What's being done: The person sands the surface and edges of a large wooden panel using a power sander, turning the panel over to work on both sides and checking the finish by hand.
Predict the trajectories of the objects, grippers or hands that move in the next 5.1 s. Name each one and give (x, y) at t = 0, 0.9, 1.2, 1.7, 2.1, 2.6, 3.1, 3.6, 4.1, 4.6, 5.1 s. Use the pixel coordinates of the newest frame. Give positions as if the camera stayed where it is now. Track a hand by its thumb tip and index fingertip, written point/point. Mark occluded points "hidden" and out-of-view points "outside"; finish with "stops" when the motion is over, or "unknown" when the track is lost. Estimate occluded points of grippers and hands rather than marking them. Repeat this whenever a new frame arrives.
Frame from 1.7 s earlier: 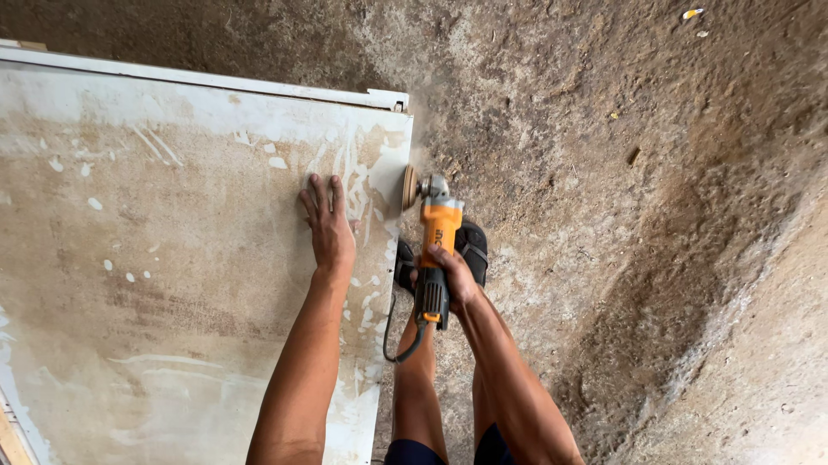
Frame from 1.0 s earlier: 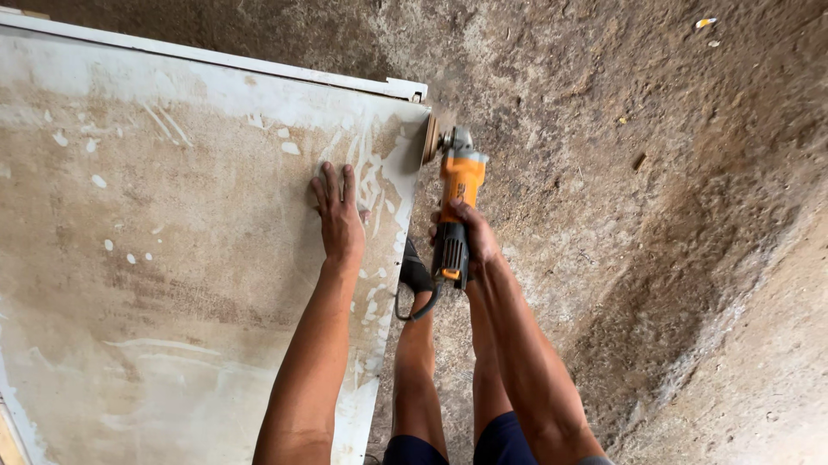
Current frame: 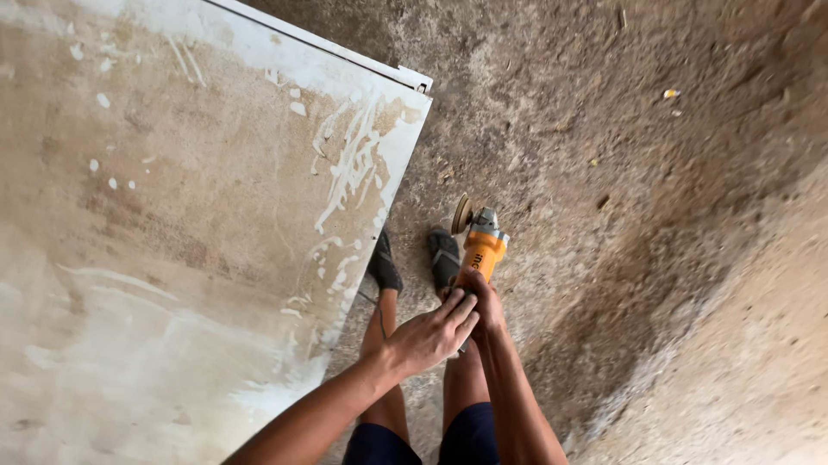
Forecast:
orange angle grinder with sanding disc: (480, 254) (253, 443) outside outside outside outside hidden hidden hidden hidden hidden
large wooden panel with patchy white paint: (175, 220) (175, 220) (175, 220) (175, 220) (175, 220) (175, 220) (175, 220) (175, 220) (185, 281) (183, 270) (204, 308)
left hand: (459, 338)/(473, 309) outside/(309, 434) outside outside outside outside (422, 459)/(429, 455) (285, 396)/(298, 389) (262, 409)/(286, 411) (252, 402)/(278, 399) (264, 431)/(289, 421)
right hand: (474, 270)/(459, 279) outside outside (350, 456)/(352, 426) (338, 451)/(336, 420) (313, 457)/(309, 414) (277, 379)/(291, 347) (276, 323)/(295, 314) (315, 307)/(327, 316) (316, 322)/(329, 328) (320, 324)/(343, 330)

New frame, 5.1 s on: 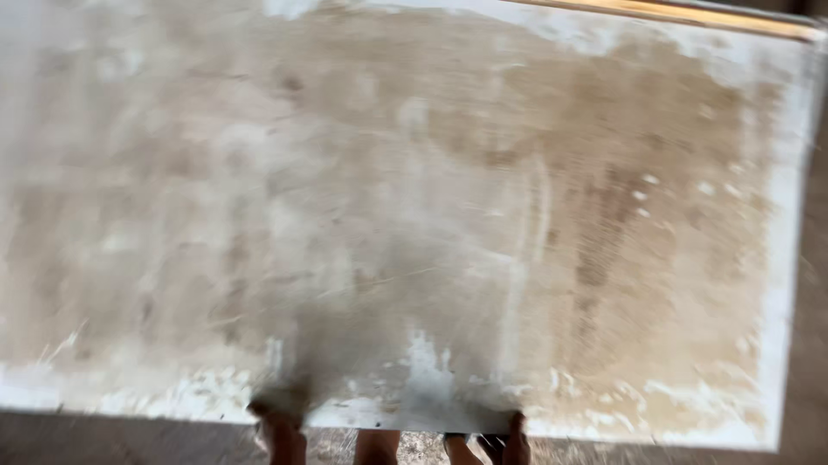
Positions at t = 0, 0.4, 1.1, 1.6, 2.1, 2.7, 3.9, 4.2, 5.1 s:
large wooden panel with patchy white paint: (388, 220) (350, 223) (456, 241) (489, 279) (485, 235) (568, 267) (591, 260) (588, 265) (574, 275)
left hand: (285, 356)/(294, 364) (270, 393)/(291, 395) (296, 371)/(302, 390) (441, 396)/(458, 365) (449, 403)/(476, 370) (572, 387)/(623, 370) (607, 383)/(649, 364) (617, 375)/(654, 361) (596, 379)/(648, 364)
right hand: (513, 404)/(494, 410) (488, 384)/(469, 397) (527, 388)/(514, 401) (515, 396)/(554, 397) (523, 404)/(539, 405) (527, 382)/(521, 373) (529, 381)/(537, 374) (521, 386)/(521, 373) (531, 380)/(530, 374)

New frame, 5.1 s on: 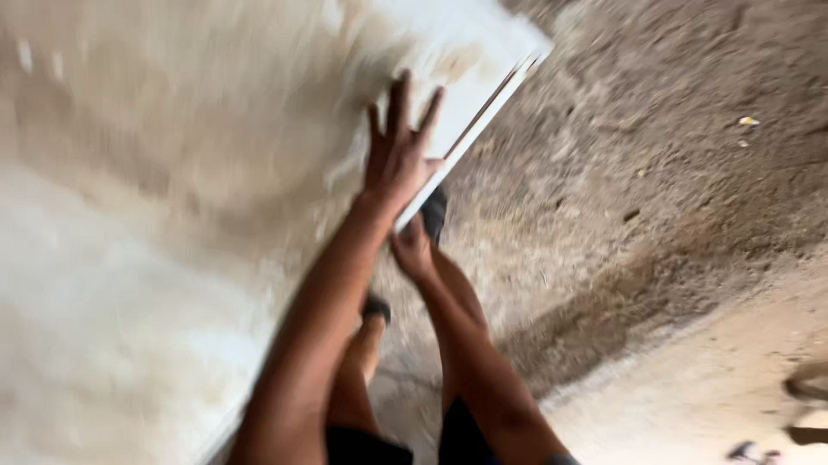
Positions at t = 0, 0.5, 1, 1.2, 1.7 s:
large wooden panel with patchy white paint: (181, 181) (190, 253) (162, 307) (149, 340) (115, 343)
left hand: (428, 160)/(430, 95) (263, 330)/(197, 310) (255, 347)/(204, 347) (236, 390)/(201, 399) (227, 391)/(214, 384)
right hand: (384, 228)/(398, 209) (350, 192)/(376, 170) (315, 233)/(326, 191) (256, 353)/(220, 328) (234, 378)/(201, 373)

